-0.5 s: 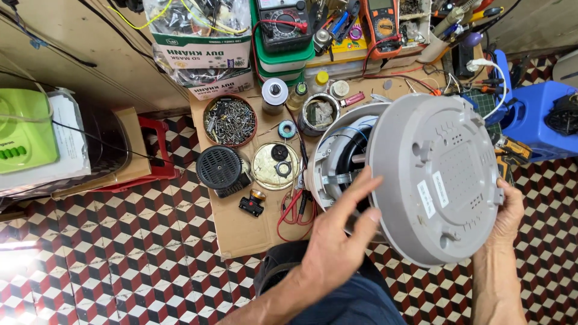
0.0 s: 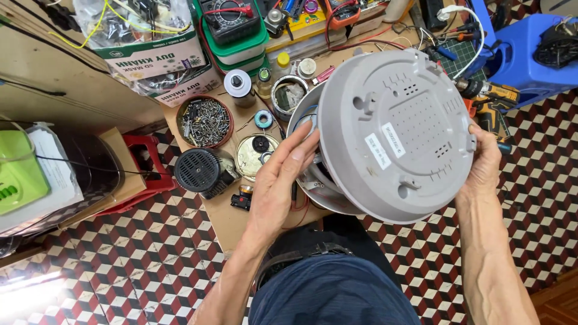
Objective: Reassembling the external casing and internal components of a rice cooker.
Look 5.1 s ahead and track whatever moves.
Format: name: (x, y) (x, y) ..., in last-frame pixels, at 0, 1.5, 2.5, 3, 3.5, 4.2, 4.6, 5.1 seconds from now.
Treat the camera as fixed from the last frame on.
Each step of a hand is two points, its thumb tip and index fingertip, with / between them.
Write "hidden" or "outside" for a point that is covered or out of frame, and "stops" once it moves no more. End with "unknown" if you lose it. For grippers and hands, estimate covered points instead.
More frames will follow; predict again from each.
round grey rice cooker base cover: (405, 134) (363, 139) (347, 146) (351, 141) (362, 137) (364, 132) (369, 134) (371, 137)
left hand: (297, 150)/(308, 125) (284, 150)/(280, 136) (268, 142)/(254, 137) (271, 140)/(256, 136) (285, 137)/(272, 133) (303, 136)/(285, 136) (314, 139)/(290, 144) (306, 131)/(289, 131)
right hand: (475, 129)/(455, 111) (467, 135)/(443, 122) (441, 190)/(429, 144) (458, 175)/(432, 146) (453, 158)/(432, 136) (447, 127)/(428, 116) (449, 108)/(419, 109) (456, 95)/(423, 99)

